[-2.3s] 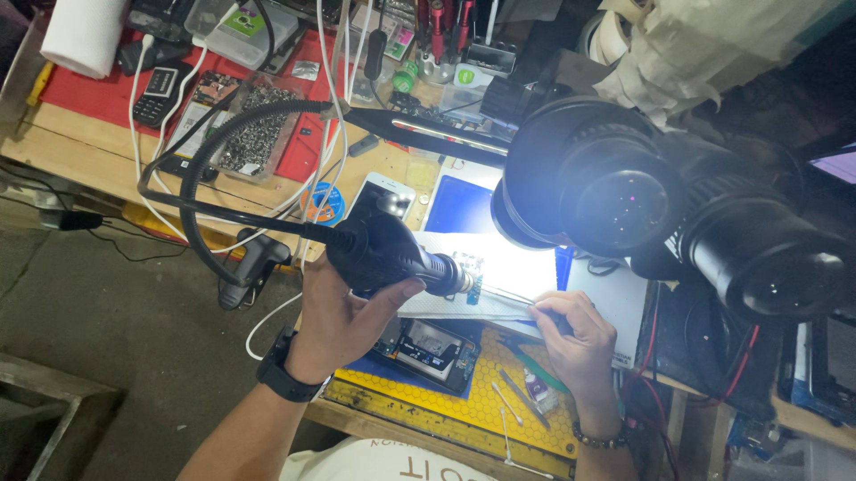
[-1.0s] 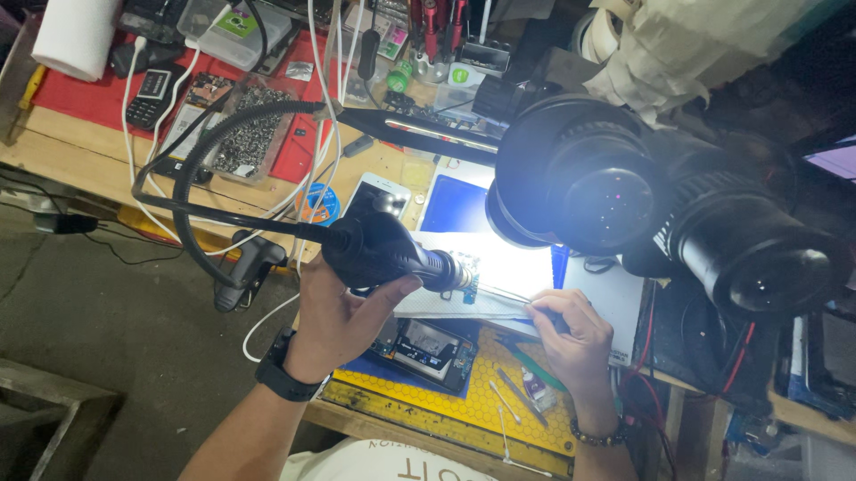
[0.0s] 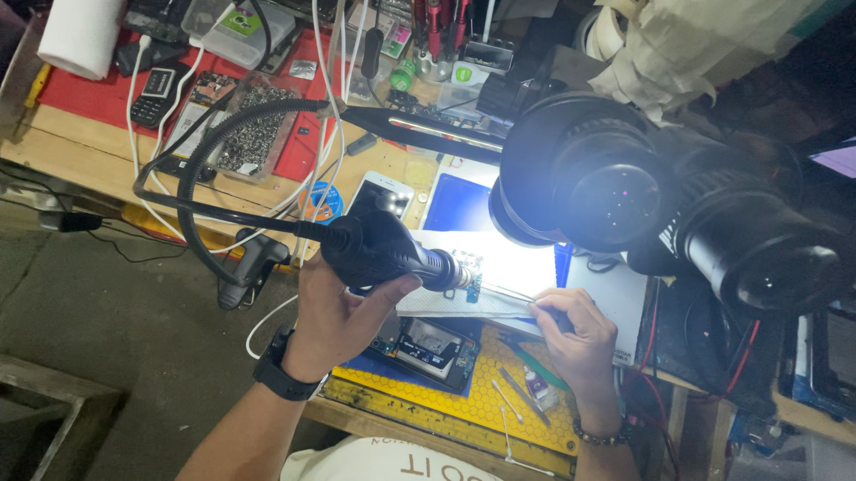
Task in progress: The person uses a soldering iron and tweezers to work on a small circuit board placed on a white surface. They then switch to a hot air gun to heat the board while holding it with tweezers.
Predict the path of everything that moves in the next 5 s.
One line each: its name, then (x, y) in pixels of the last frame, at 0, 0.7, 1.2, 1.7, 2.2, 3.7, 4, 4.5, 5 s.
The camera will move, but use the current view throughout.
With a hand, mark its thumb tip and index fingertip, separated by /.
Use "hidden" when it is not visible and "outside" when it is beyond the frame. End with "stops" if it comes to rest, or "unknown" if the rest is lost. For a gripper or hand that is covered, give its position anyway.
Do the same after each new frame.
metal tweezers: (516, 295) (538, 287) (532, 281) (540, 288) (540, 293) (529, 310) (526, 309) (520, 308) (519, 308)
right hand: (534, 307)/(539, 303) (547, 296)/(550, 290) (541, 289)/(543, 283) (550, 296)/(550, 292) (551, 304)/(553, 300) (543, 330)/(551, 324) (541, 327)/(549, 322) stops

